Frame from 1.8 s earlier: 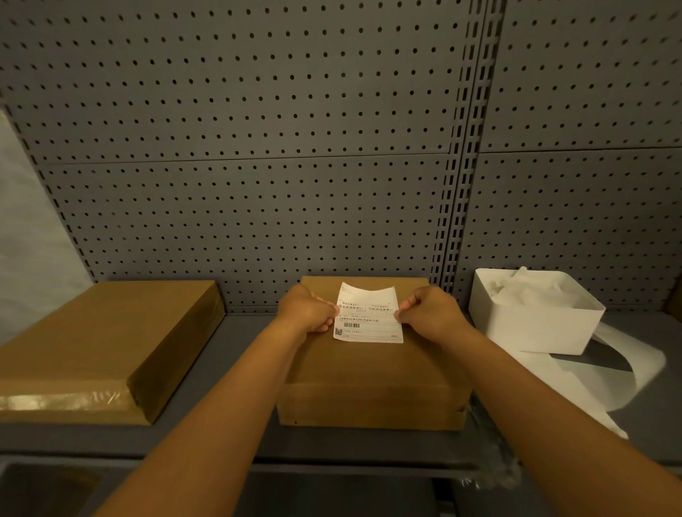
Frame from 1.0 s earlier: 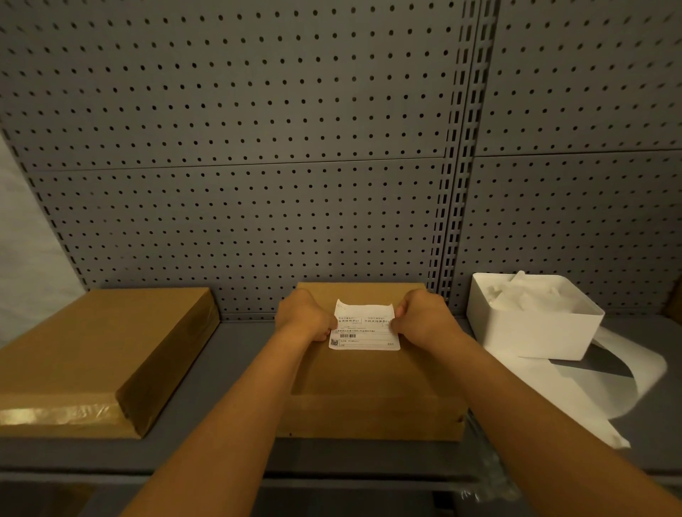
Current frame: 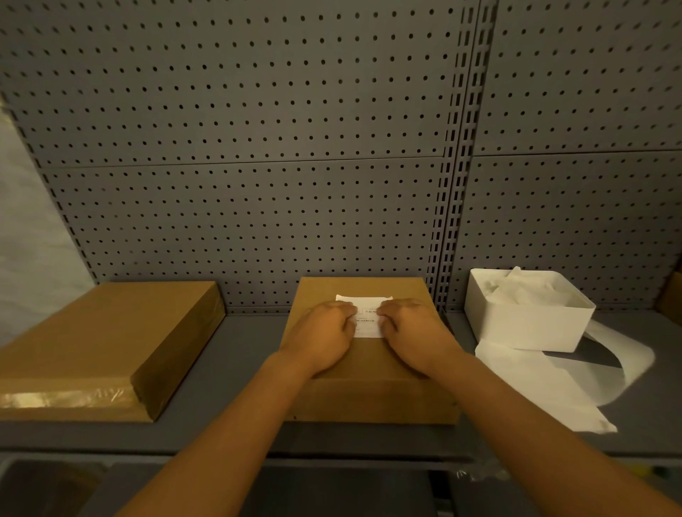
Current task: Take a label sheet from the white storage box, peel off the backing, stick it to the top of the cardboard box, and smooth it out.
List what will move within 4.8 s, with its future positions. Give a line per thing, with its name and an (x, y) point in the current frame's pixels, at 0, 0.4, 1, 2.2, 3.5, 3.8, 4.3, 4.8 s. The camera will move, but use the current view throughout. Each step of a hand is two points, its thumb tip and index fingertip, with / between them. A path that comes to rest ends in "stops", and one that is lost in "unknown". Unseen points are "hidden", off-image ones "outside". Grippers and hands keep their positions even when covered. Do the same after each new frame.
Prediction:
left hand: (353, 314)/(357, 308) (354, 312)/(362, 300) (355, 309)/(363, 294) (348, 320)/(352, 313) (324, 316)/(330, 319) (356, 315)/(339, 297) (343, 316)/(339, 299) (357, 316)/(363, 295)
right hand: (382, 315)/(378, 318) (370, 315)/(364, 312) (369, 309)/(363, 302) (372, 319)/(370, 313) (403, 322)/(403, 336) (368, 318)/(382, 299) (390, 314)/(380, 301) (366, 322)/(359, 297)

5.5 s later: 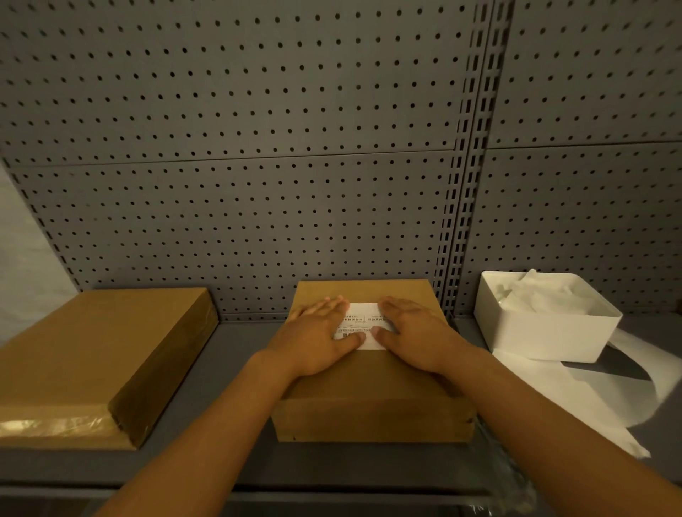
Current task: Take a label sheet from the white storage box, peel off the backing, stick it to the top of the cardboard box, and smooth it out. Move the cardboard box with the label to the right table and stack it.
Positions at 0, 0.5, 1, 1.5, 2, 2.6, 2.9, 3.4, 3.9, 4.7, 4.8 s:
glossy white backing paper strip: (659, 375) (659, 375) (659, 375) (659, 375) (628, 384) (629, 358) (627, 319) (583, 317) (579, 314) (527, 317) (521, 309)
left hand: (361, 333)/(349, 294) (344, 323)/(343, 297) (363, 352)/(368, 322) (393, 322)/(392, 311) (591, 358)/(576, 343) (666, 359)/(663, 359) (671, 315)/(668, 314) (643, 262)/(632, 262) (606, 289)/(582, 248) (556, 268)/(563, 253) (557, 266)/(569, 248)
right hand: (372, 327)/(377, 294) (397, 324)/(392, 303) (374, 353)/(365, 324) (491, 350)/(480, 338) (668, 371)/(646, 350) (679, 375)/(666, 352) outside outside/(675, 271) (648, 282)/(675, 275) (607, 279)/(602, 275) (598, 292)/(594, 273)

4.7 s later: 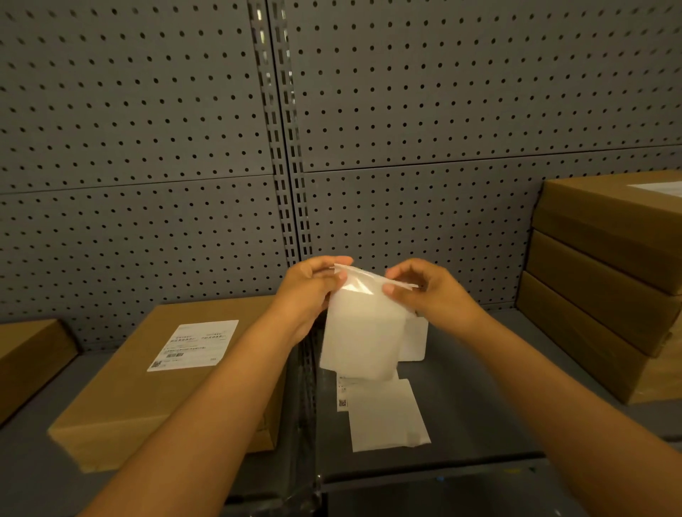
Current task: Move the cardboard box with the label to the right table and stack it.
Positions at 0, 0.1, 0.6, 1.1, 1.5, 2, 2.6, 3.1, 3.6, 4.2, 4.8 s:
white shipping label: (195, 344) (195, 344) (195, 344) (195, 344) (195, 344) (195, 344) (195, 344) (195, 344) (195, 344) (186, 348) (168, 255)
brown cardboard box with label: (176, 378) (176, 378) (176, 378) (176, 378) (176, 378) (176, 378) (176, 378) (176, 378) (185, 380) (176, 383) (142, 286)
glossy white backing paper strip: (364, 323) (360, 315) (376, 311) (379, 295) (379, 292) (372, 301) (372, 297) stops
left hand: (345, 277)/(352, 263) (346, 275)/(353, 258) (364, 275)/(352, 264) (353, 279)/(354, 263) (347, 277)/(358, 271) (347, 288)/(366, 289) (353, 302)/(365, 306) (249, 295)/(259, 294) (139, 353)/(126, 337) (124, 360)/(126, 362) (77, 268)/(65, 248)
right hand: (384, 284)/(386, 280) (377, 296)/(381, 279) (387, 278)/(390, 280) (396, 286)/(398, 274) (416, 275)/(395, 268) (385, 301)/(384, 293) (371, 297)/(380, 316) (340, 292)/(330, 290) (246, 343)/(272, 322) (232, 356)/(266, 344) (233, 283)/(279, 256)

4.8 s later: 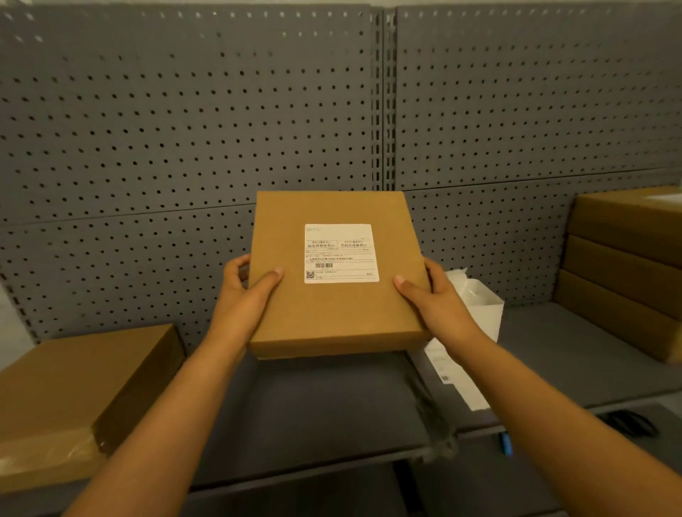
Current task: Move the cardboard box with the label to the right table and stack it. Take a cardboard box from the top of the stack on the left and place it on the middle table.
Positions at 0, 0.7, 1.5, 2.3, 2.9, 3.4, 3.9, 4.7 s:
white shipping label: (340, 253) (543, 173) outside outside outside outside outside hidden
brown cardboard box with label: (338, 274) (573, 190) outside outside outside outside outside hidden
left hand: (277, 263)/(252, 251) (490, 199)/(437, 190) outside/(640, 119) outside outside outside (616, 260)/(584, 228) (248, 426)/(224, 417)
right hand: (399, 271)/(417, 253) (625, 192)/(636, 168) outside outside outside outside (677, 254)/(650, 214) (325, 364)/(296, 334)

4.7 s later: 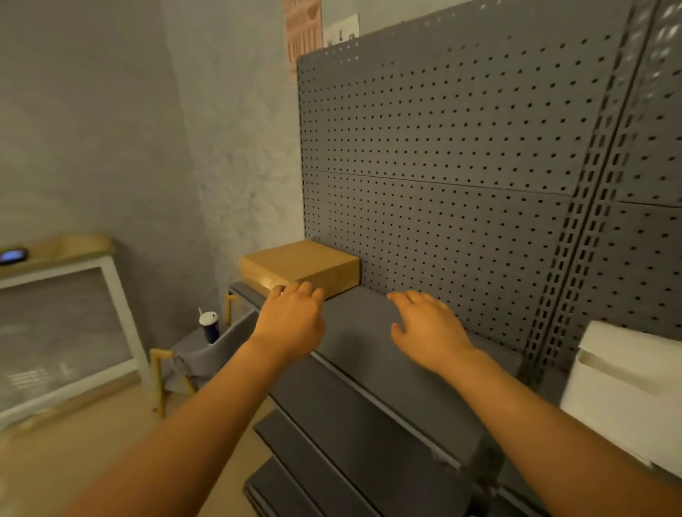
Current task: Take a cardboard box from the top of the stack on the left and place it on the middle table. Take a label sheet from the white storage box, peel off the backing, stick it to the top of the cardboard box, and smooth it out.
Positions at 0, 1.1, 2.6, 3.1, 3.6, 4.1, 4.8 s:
plain taped cardboard box: (299, 269) (287, 268) (388, 281) (424, 337) stops
strip of shipping labels: (604, 481) (604, 481) (604, 481) (604, 481) (604, 481) (604, 481) (591, 477)
left hand: (320, 312)/(316, 302) (279, 250)/(273, 245) (369, 269)/(363, 262) (402, 309)/(396, 301) (403, 311)/(395, 309) (429, 311)/(435, 298) (572, 433)/(588, 424)
right hand: (394, 317)/(389, 286) (316, 258)/(336, 262) (434, 291)/(477, 281) (476, 346)/(519, 348) (474, 345)/(513, 349) (542, 396)/(548, 392) (594, 493)/(631, 465)

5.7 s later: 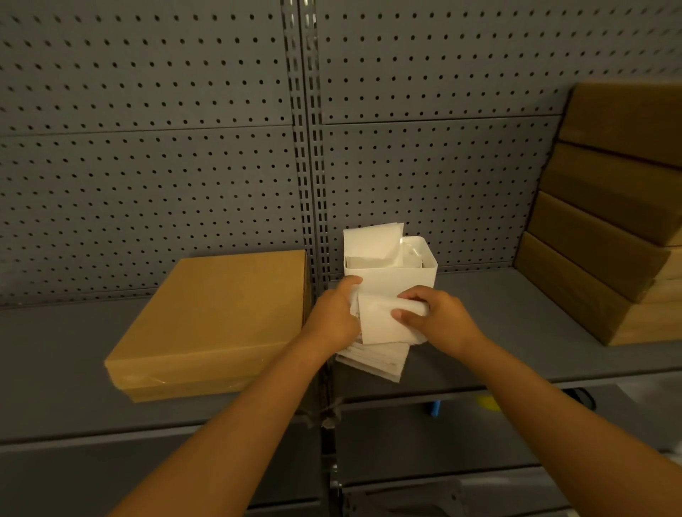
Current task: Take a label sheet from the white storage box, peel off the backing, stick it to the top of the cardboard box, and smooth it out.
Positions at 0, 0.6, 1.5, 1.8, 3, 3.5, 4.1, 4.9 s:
strip of shipping labels: (379, 333) (386, 316) (391, 310) (401, 311) (383, 313) (380, 307) (378, 301) (365, 301)
white shipping label: hidden hidden (400, 247) (401, 248) (400, 250) (400, 243) (409, 235) (431, 254)
left hand: (358, 319)/(361, 281) (358, 287)/(350, 295) (369, 286)/(366, 281) (374, 286)/(375, 279) (357, 279)/(355, 279) (350, 272)/(350, 276) (342, 270)/(342, 276) (328, 275)/(327, 286)
right hand: (394, 309)/(398, 300) (397, 291)/(398, 280) (388, 285)/(388, 276) (378, 281)/(379, 269) (409, 261)/(409, 268) (428, 257)/(423, 261) (440, 249)/(434, 256) (475, 253)/(467, 256)

